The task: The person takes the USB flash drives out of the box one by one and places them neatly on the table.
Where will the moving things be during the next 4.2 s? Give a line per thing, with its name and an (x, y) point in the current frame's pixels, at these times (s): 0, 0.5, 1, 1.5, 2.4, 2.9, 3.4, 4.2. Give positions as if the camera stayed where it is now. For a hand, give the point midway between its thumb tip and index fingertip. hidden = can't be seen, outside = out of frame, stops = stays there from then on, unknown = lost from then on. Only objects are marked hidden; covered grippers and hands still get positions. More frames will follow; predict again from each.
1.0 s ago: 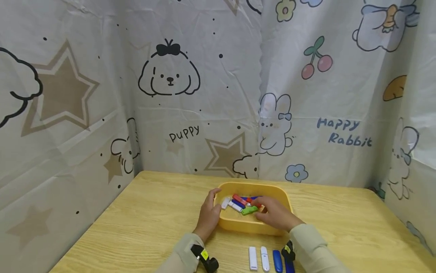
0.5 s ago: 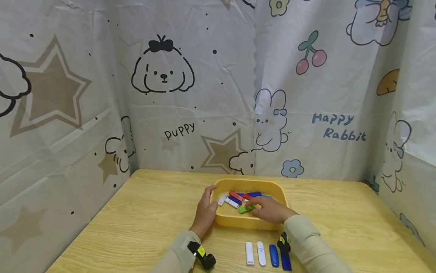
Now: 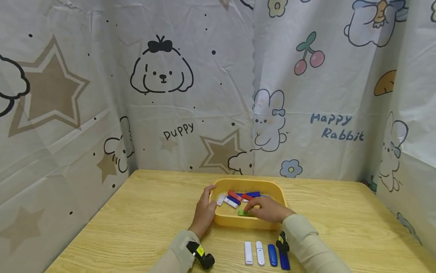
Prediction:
green USB flash drive: (244, 213) (243, 213) (244, 214) (244, 216) (252, 202) (246, 221) (237, 246) (239, 252)
right hand: (241, 209) (237, 208) (244, 214) (240, 215) (243, 199) (237, 219) (230, 243) (230, 250)

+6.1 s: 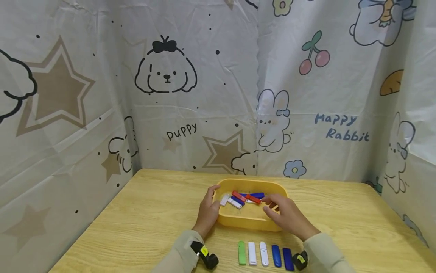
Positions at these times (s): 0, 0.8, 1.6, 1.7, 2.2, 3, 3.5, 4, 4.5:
red USB flash drive: (253, 199) (249, 197) (256, 202) (256, 202) (259, 204) (261, 201) (262, 198) (262, 191) (262, 188)
right hand: (256, 203) (247, 202) (253, 206) (253, 206) (253, 202) (252, 199) (251, 196) (253, 190) (254, 187)

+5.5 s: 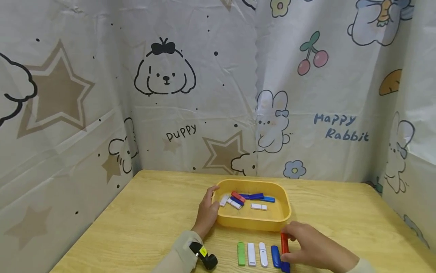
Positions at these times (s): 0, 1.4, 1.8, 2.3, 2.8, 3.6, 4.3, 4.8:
red USB flash drive: (285, 243) (297, 260) (297, 262) (297, 260) (297, 260) (297, 264) stops
right hand: (272, 241) (284, 265) (283, 265) (280, 263) (279, 261) (252, 206) (246, 205) (247, 208)

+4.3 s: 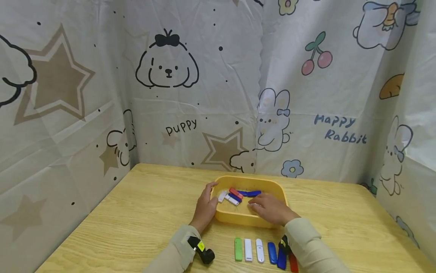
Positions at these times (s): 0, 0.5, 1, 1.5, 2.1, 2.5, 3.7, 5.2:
white USB flash drive: (250, 204) (250, 207) (250, 211) (251, 212) (257, 190) (259, 190) (243, 199) (229, 249)
right hand: (244, 202) (245, 204) (246, 210) (248, 210) (248, 189) (251, 187) (235, 198) (221, 246)

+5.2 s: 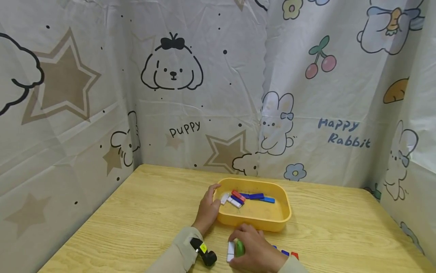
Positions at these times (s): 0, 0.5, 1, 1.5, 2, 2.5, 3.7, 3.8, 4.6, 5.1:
right hand: (223, 249) (222, 248) (222, 243) (228, 223) (249, 205) (260, 198) (262, 204) (262, 205) (256, 195) (255, 193)

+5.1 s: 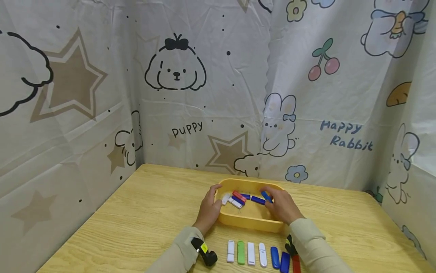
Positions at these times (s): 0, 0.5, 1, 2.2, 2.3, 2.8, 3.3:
light blue USB flash drive: (266, 196) (266, 192) (266, 193) (270, 188) (270, 188) (279, 187) (287, 207)
right hand: (256, 194) (258, 190) (257, 193) (261, 187) (262, 186) (270, 186) (277, 205)

